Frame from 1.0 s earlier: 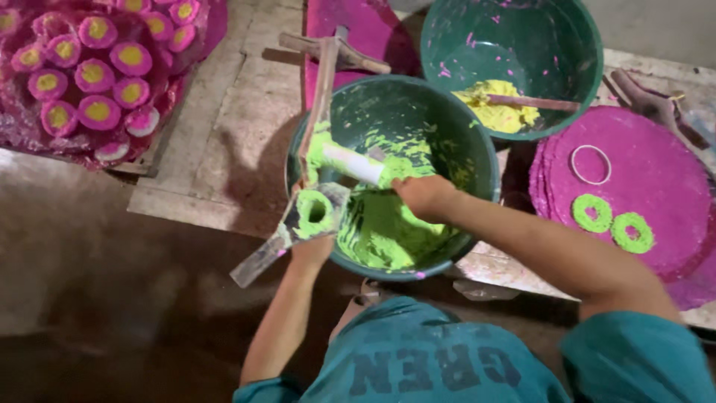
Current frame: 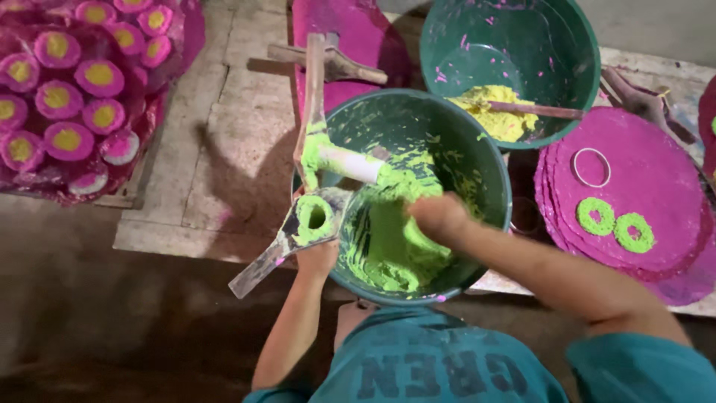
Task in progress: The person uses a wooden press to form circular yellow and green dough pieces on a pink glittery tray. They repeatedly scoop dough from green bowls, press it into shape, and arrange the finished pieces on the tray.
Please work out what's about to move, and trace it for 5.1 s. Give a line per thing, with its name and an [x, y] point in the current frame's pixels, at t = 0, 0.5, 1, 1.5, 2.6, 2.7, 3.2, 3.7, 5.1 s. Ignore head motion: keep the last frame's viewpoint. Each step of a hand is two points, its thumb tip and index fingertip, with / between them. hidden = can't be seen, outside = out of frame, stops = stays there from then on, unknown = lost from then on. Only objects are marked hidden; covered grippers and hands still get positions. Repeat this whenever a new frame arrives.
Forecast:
wooden dough press: [314, 197] [319, 198] [315, 197] [314, 197] [312, 195] [312, 195] [311, 198] [310, 198] [333, 182]
wooden spatula with green dough: hidden [444, 174] [398, 188] [439, 176] [438, 173] [424, 178] [414, 182] [431, 180] [449, 210]
left hand: [335, 212]/[316, 188] [338, 216]/[321, 194] [337, 213]/[319, 191] [335, 212]/[317, 189] [334, 208]/[315, 187] [334, 209]/[317, 190] [334, 208]/[318, 188] [335, 207]/[316, 182] [359, 188]/[335, 162]
right hand: [424, 207]/[424, 209] [438, 193]/[445, 194] [417, 200]/[413, 191] [452, 184]/[453, 182] [464, 192]/[460, 185] [453, 185]/[447, 181] [442, 189]/[433, 186] [458, 183]/[461, 187] [497, 224]/[473, 206]

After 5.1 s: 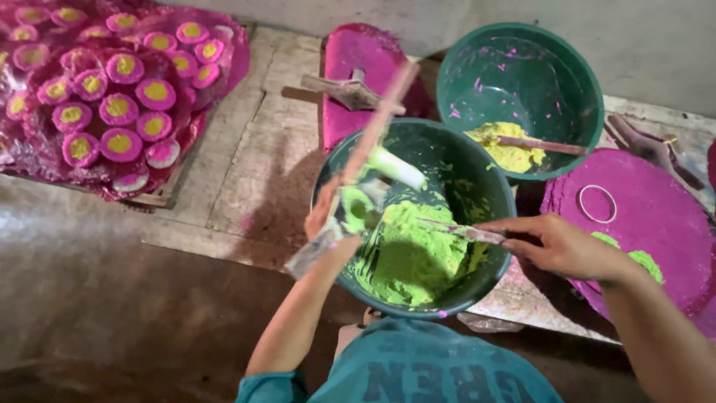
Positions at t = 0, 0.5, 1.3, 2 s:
wooden dough press: [349, 196] [370, 195] [358, 155] [391, 178]
wooden spatula with green dough: [459, 231] [442, 219] [395, 221] [445, 215]
left hand: [373, 203]/[353, 178] [385, 214]/[382, 188] [369, 172]/[350, 142] [387, 194]/[372, 143]
right hand: [505, 245]/[482, 228] [501, 248]/[475, 221] [432, 247]/[421, 216] [469, 227]/[453, 215]

